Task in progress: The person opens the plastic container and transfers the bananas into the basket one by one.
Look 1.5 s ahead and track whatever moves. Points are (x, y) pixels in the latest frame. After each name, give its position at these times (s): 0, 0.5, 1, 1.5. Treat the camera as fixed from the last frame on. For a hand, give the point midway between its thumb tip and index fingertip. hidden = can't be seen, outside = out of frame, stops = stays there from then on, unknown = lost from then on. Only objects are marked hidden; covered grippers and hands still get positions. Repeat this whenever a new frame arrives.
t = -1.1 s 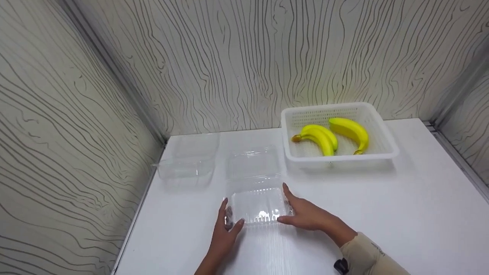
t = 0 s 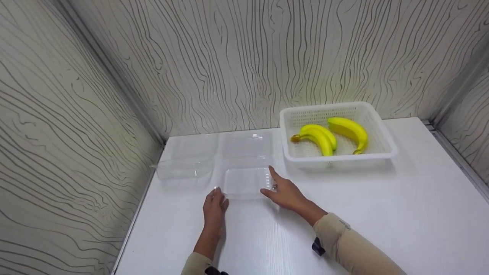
clear plastic clamshell container: (248, 170) (244, 162) (243, 159) (242, 158)
right hand: (272, 183) (268, 175) (266, 171) unknown

